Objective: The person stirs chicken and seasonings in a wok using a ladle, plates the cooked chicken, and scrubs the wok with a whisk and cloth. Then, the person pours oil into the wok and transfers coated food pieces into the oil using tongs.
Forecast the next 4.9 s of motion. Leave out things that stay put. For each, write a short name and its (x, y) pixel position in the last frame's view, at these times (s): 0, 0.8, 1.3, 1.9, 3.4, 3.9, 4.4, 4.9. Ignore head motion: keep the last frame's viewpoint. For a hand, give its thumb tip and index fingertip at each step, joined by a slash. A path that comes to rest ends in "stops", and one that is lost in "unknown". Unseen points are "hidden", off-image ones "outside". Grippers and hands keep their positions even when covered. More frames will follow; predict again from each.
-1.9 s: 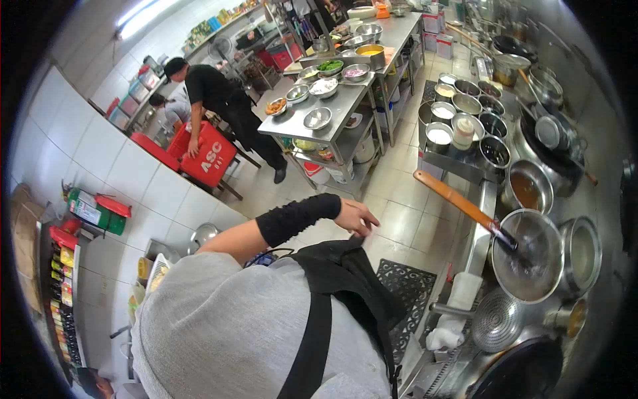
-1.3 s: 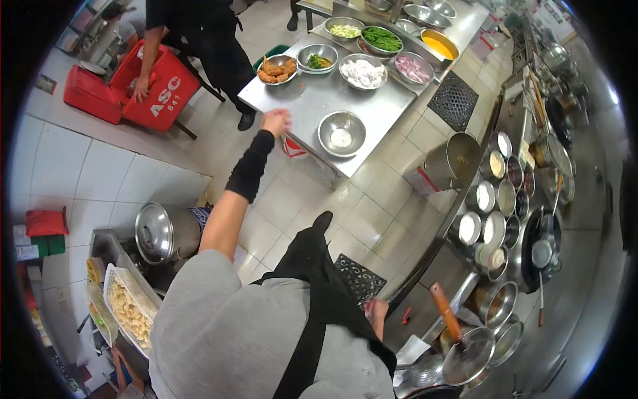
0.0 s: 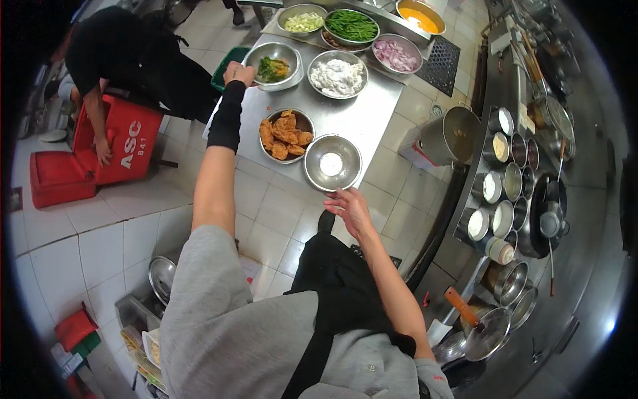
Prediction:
steel bowl for seasonings: (271, 64) (478, 388) outside (475, 393) (341, 134) stops
steel ladle with wooden handle: hidden (386, 393) (386, 393) (386, 393) (447, 391) (438, 398) (435, 398) (433, 396)
chopped garlic and green seasonings: (272, 69) (479, 376) (451, 395) (451, 395) (463, 392) (452, 386) (454, 396) (453, 381)
left hand: (249, 68)/(242, 69) (480, 381)/(483, 378) (473, 397)/(474, 397) (475, 390)/(477, 389) (347, 168)/(347, 167) (368, 241)/(370, 242) (380, 334)/(378, 330) (372, 366)/(369, 364)
right hand: (341, 190)/(338, 187) (388, 352)/(388, 348) (374, 384)/(373, 381) (387, 398)/outside outside outside outside outside

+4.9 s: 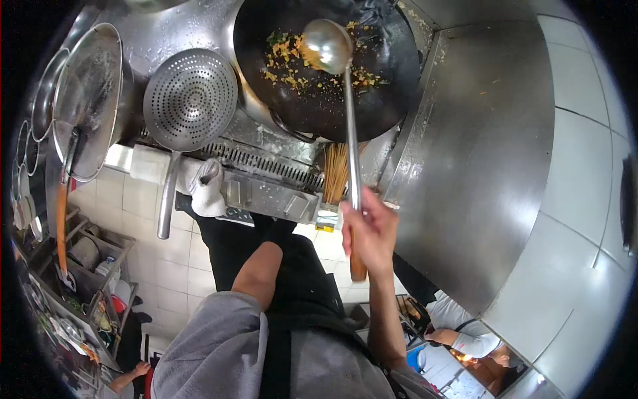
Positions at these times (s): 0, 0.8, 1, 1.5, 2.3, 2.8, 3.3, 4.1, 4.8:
steel bowl for fried chicken: (90, 352) (90, 352) (90, 352) (90, 352) (89, 351) (94, 364) hidden outside (86, 349)
steel ladle with wooden handle: (351, 130) (335, 107) (318, 151) (313, 113) (369, 123) (384, 113) (394, 137) (417, 176) (353, 119)
fried chicken pieces: (89, 352) (89, 352) (89, 352) (89, 352) (91, 349) (96, 360) (53, 214) (334, 56) (334, 56)
chopped garlic and green seasonings: (309, 62) (321, 63) (320, 68) (294, 74) stops
left hand: (306, 207)/(305, 208) (270, 272)/(279, 268) (255, 271)/(263, 266) (129, 262)/(132, 258) (95, 352)/(95, 348) (104, 364)/(108, 366) (51, 313)/(53, 313) (184, 34)/(177, 9) (96, 353)/(98, 354)
right hand: (347, 209)/(347, 187) (337, 195)/(337, 172) (329, 264)/(325, 243) (274, 224)/(273, 234) (312, 189)/(298, 203) (338, 164)/(330, 168) (354, 223)/(358, 220) (376, 258)/(377, 252) (281, 205)/(290, 220)

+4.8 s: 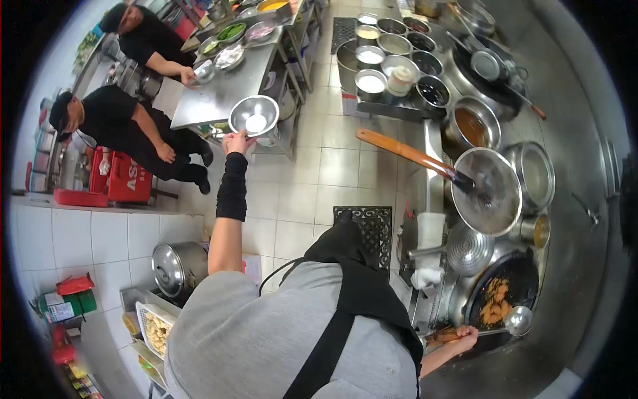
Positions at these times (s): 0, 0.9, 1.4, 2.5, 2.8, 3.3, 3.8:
steel bowl for fried chicken: (254, 117) (230, 87) stops
black wok: (503, 294) (503, 294) (503, 294) (502, 304) (492, 306) stops
steel ladle with wooden handle: (490, 331) (482, 348) (478, 354) (471, 358) (479, 345) (477, 348) (467, 364)
white rolled cloth: (427, 276) (427, 276) (437, 286) (473, 321) (446, 316) (462, 318) (469, 325)
fried chicken pieces: (495, 302) (495, 302) (495, 302) (498, 300) (514, 301) (497, 293) (493, 300)
left hand: (246, 130)/(243, 132) (435, 265)/(443, 251) (445, 282)/(444, 278) (479, 319)/(474, 323) (437, 320)/(451, 310) (457, 322)/(464, 315) (474, 320)/(474, 322)
right hand: (473, 326)/(470, 332) (456, 349)/(459, 347) (457, 358)/(457, 358) (441, 381)/(450, 375) (444, 362)/(453, 359) (445, 368)/(455, 363) (441, 386)/(452, 379)

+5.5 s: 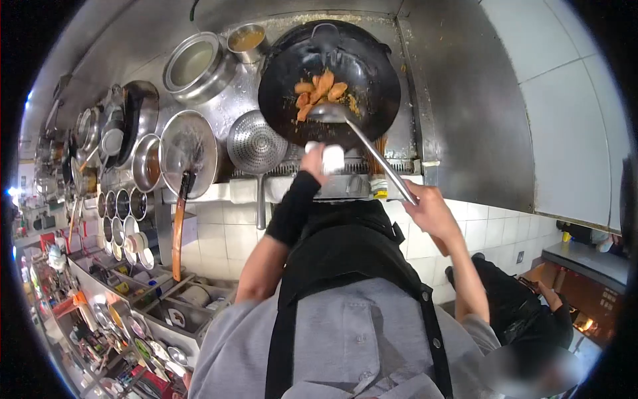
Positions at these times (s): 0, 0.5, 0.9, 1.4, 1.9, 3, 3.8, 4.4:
black wok: (329, 94) (335, 101) (329, 92) (319, 93) (341, 127) (132, 334) outside outside
steel ladle with wooden handle: (377, 157) (363, 136) (361, 141) (376, 137) (339, 166) (153, 325) (178, 380) (159, 375)
white rolled cloth: (330, 158) (335, 180) (334, 150) (316, 174) (312, 197) (210, 339) (248, 381) (207, 375)
fried chicken pieces: (319, 93) (326, 66) (321, 85) (314, 76) (325, 108) (115, 336) (189, 389) (181, 381)
chopped garlic and green seasonings: hidden hidden hidden (325, 109) (349, 144) (139, 348) outside outside
left hand: (332, 163)/(325, 148) (332, 189)/(330, 163) (337, 155)/(330, 142) (310, 169)/(308, 166) (313, 189)/(315, 190) (212, 337)/(210, 338) (248, 383)/(247, 382) (210, 379)/(208, 377)
right hand: (409, 203)/(405, 180) (384, 187)/(386, 167) (387, 184)/(384, 165) (368, 171)/(367, 173) (360, 193)/(345, 188) (219, 335)/(207, 329) (175, 371)/(177, 372) (152, 362)/(154, 363)

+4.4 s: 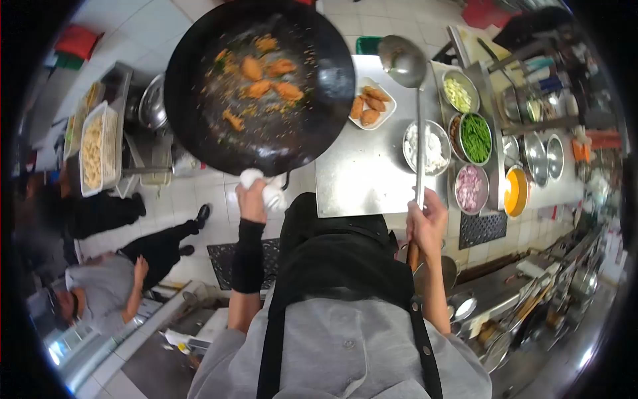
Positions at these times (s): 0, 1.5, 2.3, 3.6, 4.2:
black wok: (259, 86) (344, 22) (342, 18) (350, 11) (345, 10)
steel ladle with wooden handle: (420, 140) (418, 129) (421, 97) (394, 101) (406, 138)
white rolled cloth: (266, 191) (325, 107) (323, 108) (325, 116) (315, 109)
chopped garlic and green seasonings: (249, 85) (356, 53) (362, 62) (363, 85) (364, 106)
left hand: (261, 180)/(264, 184) (320, 96)/(319, 101) (319, 101)/(321, 103) (321, 107)/(319, 107) (309, 99)/(310, 97)
right hand: (413, 204)/(412, 192) (444, 194)/(446, 172) (440, 163)/(443, 138) (419, 164)/(424, 141) (423, 199)/(430, 179)

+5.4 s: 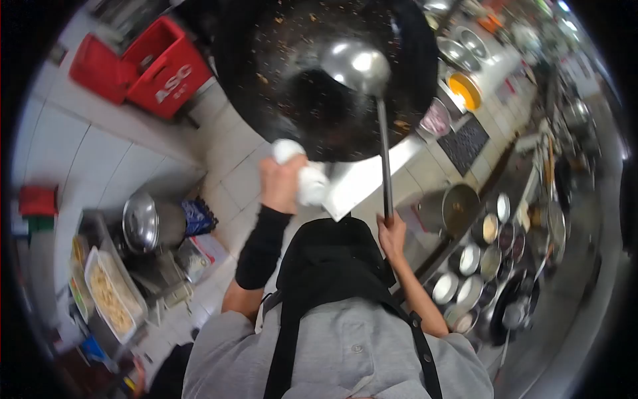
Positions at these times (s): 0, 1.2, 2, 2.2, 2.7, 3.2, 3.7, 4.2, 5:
black wok: (326, 65) outside stops
steel ladle with wooden handle: (384, 140) outside outside outside outside outside outside outside outside
white rolled cloth: (306, 177) outside outside outside outside outside outside outside outside
left hand: (303, 163)/(302, 168) outside outside outside outside outside outside outside outside
right hand: (379, 218)/(386, 225) outside outside outside outside outside outside outside outside

